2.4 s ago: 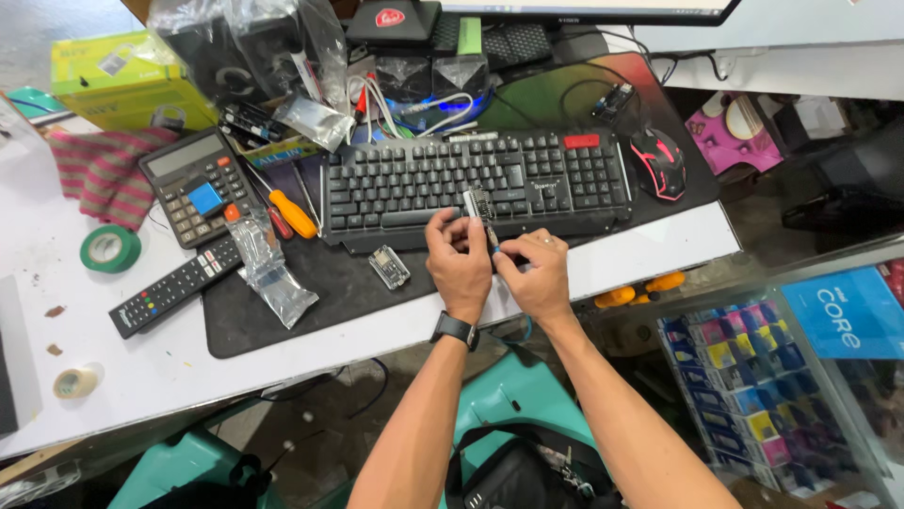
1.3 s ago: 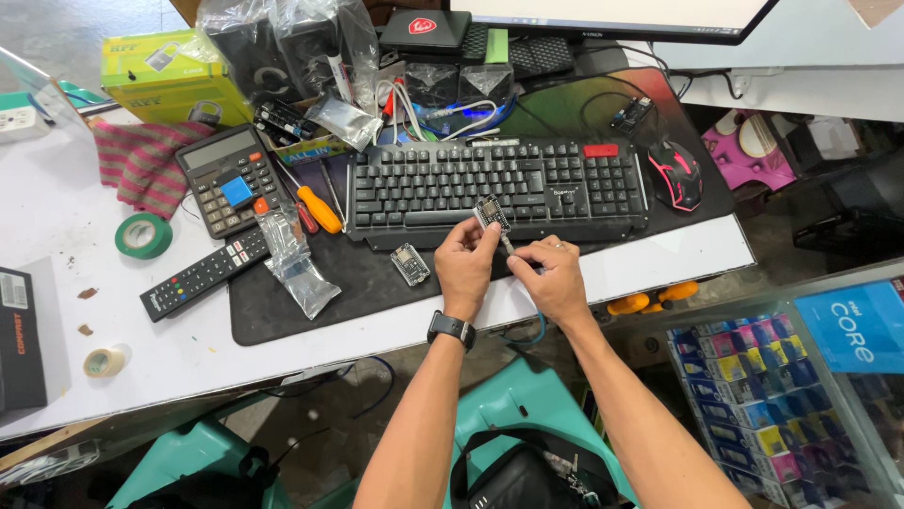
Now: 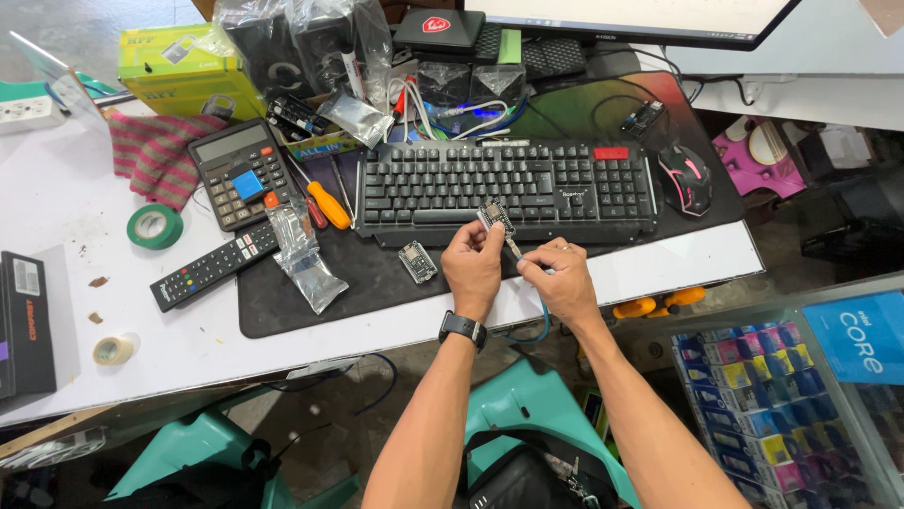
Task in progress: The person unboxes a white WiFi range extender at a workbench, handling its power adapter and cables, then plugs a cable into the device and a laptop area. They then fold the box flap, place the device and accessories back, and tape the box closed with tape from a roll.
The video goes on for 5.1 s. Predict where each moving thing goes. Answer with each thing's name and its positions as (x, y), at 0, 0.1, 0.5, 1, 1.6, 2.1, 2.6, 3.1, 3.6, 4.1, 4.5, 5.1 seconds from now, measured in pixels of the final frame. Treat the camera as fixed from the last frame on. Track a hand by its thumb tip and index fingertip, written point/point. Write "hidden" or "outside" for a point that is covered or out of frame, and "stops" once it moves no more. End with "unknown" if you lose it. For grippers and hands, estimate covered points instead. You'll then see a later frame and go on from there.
small circuit board: (494, 218) (495, 218) (495, 218) (491, 215) (506, 219) (519, 218) (514, 217) (504, 218) (411, 247) (340, 243) (301, 219) outside
blue USB cable: (545, 318) (546, 318) (545, 318) (543, 305) (575, 270) (567, 259) stops
silver antistatic bag: (292, 229) (292, 229) (292, 229) (292, 229) (292, 229) (292, 229) (292, 229) (292, 229) (292, 229) (290, 219) (269, 239) outside
left hand: (498, 225)/(494, 224) (497, 225)/(494, 224) (498, 225)/(494, 225) (495, 223)/(491, 222) (511, 229)/(502, 223) (525, 228)/(514, 223) (521, 226)/(511, 221) (509, 231)/(500, 221) (283, 259)/(284, 259) (304, 239)/(276, 224) (293, 276)/(287, 258) outside
right hand: (520, 266)/(524, 267) (519, 267)/(523, 267) (519, 266)/(523, 266) (535, 244)/(535, 247) (575, 176)/(572, 181) (551, 169)/(563, 162) (553, 185)/(563, 181) (512, 219)/(508, 210) (410, 248)/(409, 244) (344, 238)/(338, 237) (307, 225)/(307, 211) outside/(231, 497)

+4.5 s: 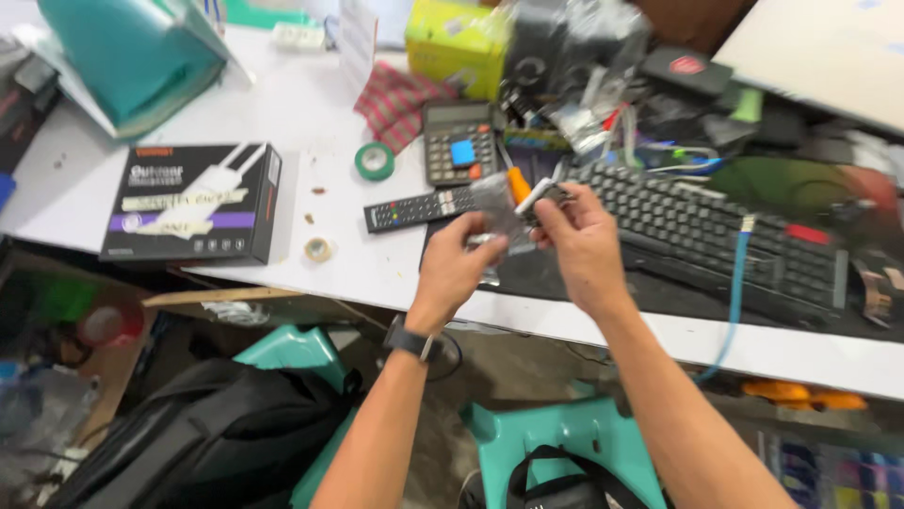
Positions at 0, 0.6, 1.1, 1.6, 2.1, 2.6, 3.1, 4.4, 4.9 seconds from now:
small circuit board: (541, 198) (540, 403) outside outside outside outside outside outside outside
silver antistatic bag: (494, 205) (476, 452) outside outside outside outside outside outside outside
left hand: (502, 242)/(495, 225) (484, 505)/(480, 449) outside outside outside outside outside outside outside
right hand: (543, 205)/(543, 193) (532, 455)/(530, 399) outside outside unknown

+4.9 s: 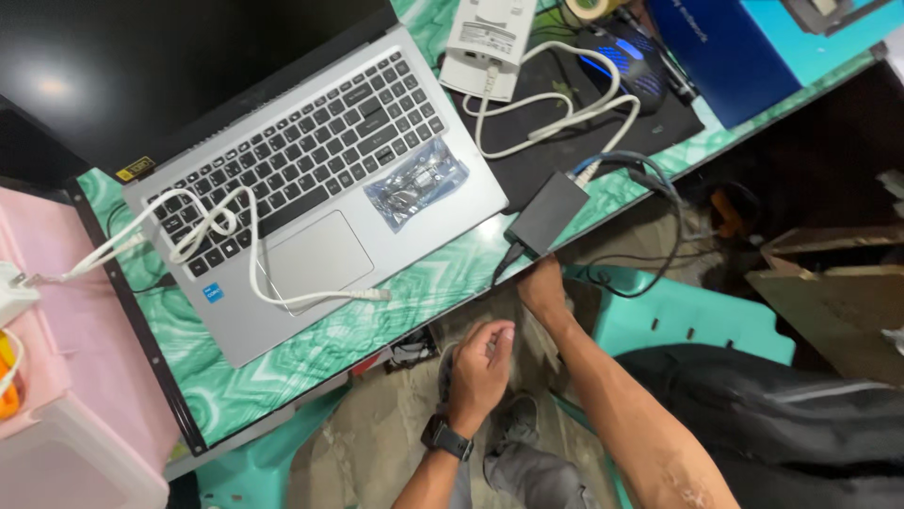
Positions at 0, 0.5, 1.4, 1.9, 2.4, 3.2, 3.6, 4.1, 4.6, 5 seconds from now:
black power adapter brick: (547, 213) (547, 213) (547, 213) (502, 171) (482, 125) (552, 120) (549, 132) (495, 114) (404, 38) (429, 36)
black power cord: (506, 263) (511, 261) (576, 277) (568, 255) (537, 180) (429, 171) (438, 182) (550, 141) (507, 125) (516, 177)
short white ethernet cable: (554, 113) (554, 113) (554, 113) (554, 113) (550, 50) outside outside outside outside outside
left hand: (511, 330)/(511, 325) (514, 337)/(514, 330) (553, 268)/(506, 215) (506, 221)/(466, 176) (480, 180)/(437, 122) (547, 168)/(506, 95) (571, 160)/(514, 118) (518, 143)/(455, 111) (393, 96)/(412, 60) (423, 104)/(431, 83)
right hand: (522, 260)/(523, 247) (525, 249)/(520, 230) (591, 271)/(596, 272) (620, 210)/(602, 229) (570, 119)/(562, 114) (588, 91)/(573, 109) (562, 100)/(550, 118) (592, 74)/(585, 86) (580, 133)/(578, 152) (556, 180)/(580, 213)

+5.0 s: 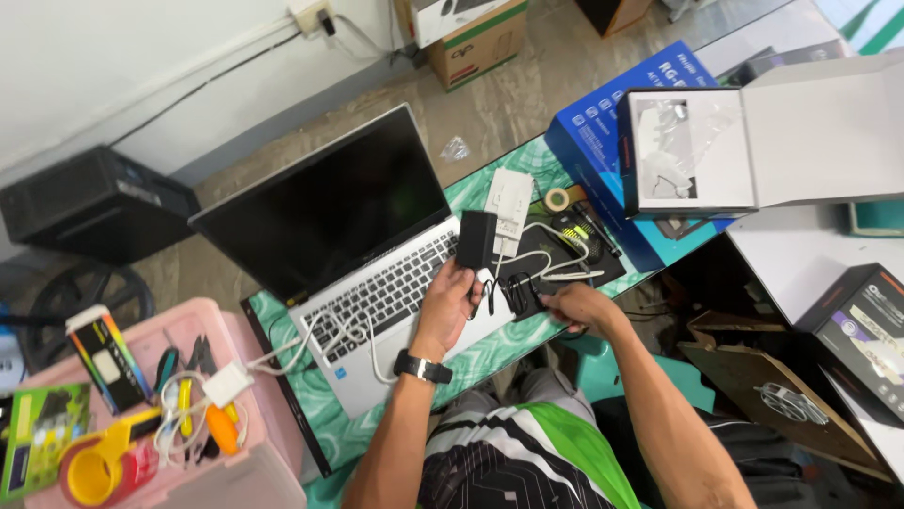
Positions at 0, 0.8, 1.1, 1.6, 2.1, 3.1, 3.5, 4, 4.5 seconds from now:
black power adapter brick: (476, 239) (538, 244) (531, 236) (527, 243) (560, 225) (540, 241) hidden hidden hidden
black power cord: (518, 294) (528, 301) (523, 300) (516, 296) (513, 289) (481, 276) (523, 249) (519, 241) (502, 233)
left hand: (473, 273)/(474, 256) (521, 265)/(528, 279) (514, 257)/(524, 268) (510, 266)/(511, 283) (479, 258)/(490, 266) (448, 230)/(465, 226) (497, 243)/(465, 187) (536, 255)/(528, 216) (481, 210)/(497, 208)
right hand: (543, 297)/(558, 317) (550, 217)/(542, 227) (548, 209)/(537, 218) (537, 220)/(522, 229) (549, 220)/(557, 217) (491, 274)/(494, 264) (517, 260)/(512, 254) (527, 243)/(524, 232) (539, 231)/(535, 219)

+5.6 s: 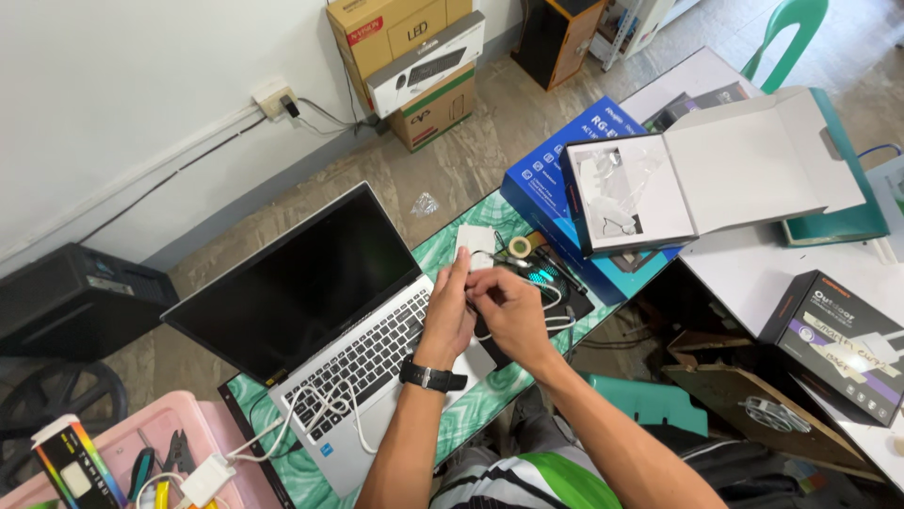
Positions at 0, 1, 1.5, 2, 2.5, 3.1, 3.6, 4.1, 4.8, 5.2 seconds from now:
black power cord: (480, 269) (455, 275) (503, 290) (544, 280) (521, 239) (500, 241) (556, 256) (527, 266) (489, 248) (481, 261)
black twist tie: (616, 225) (616, 225) (616, 225) (616, 225) (620, 222) (626, 220) (559, 233) (519, 253) (504, 255) (497, 261)
left hand: (458, 252)/(472, 261) (486, 268)/(452, 237) (521, 307)/(479, 220) (555, 310)/(530, 216) (533, 243)/(523, 241) (511, 245)/(513, 249) (566, 274)/(540, 220) (540, 282)/(520, 225) (496, 258)/(505, 244) (485, 259)/(500, 258)
right hand: (473, 292)/(477, 292) (481, 308)/(479, 296) (512, 312)/(501, 280) (535, 299)/(537, 281) (603, 234)/(605, 226) (634, 213)/(633, 210) (563, 222)/(567, 225) (521, 244)/(524, 243) (513, 271)/(510, 243) (508, 273)/(505, 261)

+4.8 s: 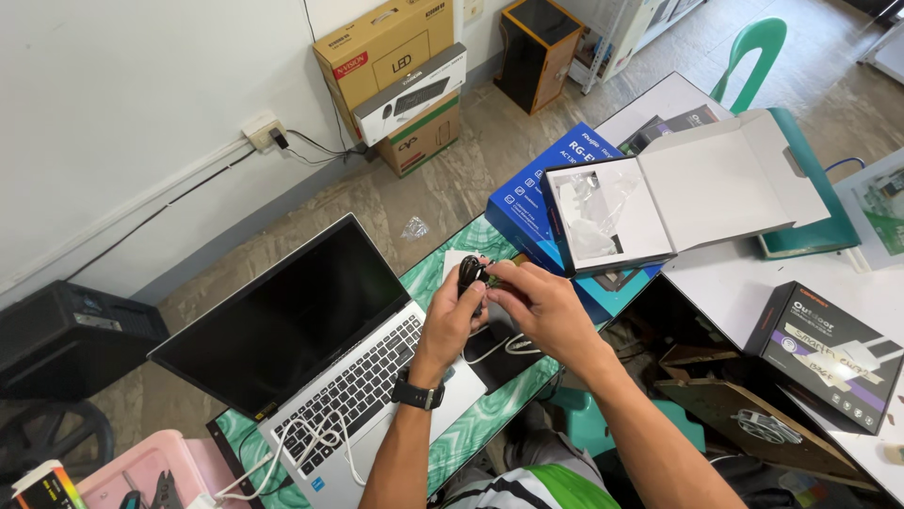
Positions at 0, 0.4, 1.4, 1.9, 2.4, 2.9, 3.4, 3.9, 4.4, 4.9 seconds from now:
black power cord: (472, 274) (465, 288) (472, 310) (477, 319) (482, 304) (480, 313) (499, 293) (530, 291) (544, 261) (471, 272)
black twist tie: (486, 281) (479, 288) (479, 313) (488, 323) (499, 312) (486, 312) (508, 292) (541, 290) (559, 256) (477, 270)
left hand: (479, 284)/(487, 270) (468, 285)/(483, 284) (472, 312)/(485, 311) (483, 322)/(492, 320) (473, 328)/(505, 308) (466, 296)/(480, 286) (503, 324)/(505, 292) (509, 290)/(524, 272) (558, 269)/(556, 244) (470, 272)/(464, 254)
right hand: (495, 297)/(491, 269) (490, 299)/(487, 288) (512, 339)/(484, 314) (505, 347)/(490, 329) (511, 299)/(511, 306) (494, 313)/(502, 315) (518, 284)/(520, 288) (540, 304)/(551, 306) (561, 257)/(559, 268) (587, 244)/(568, 181)

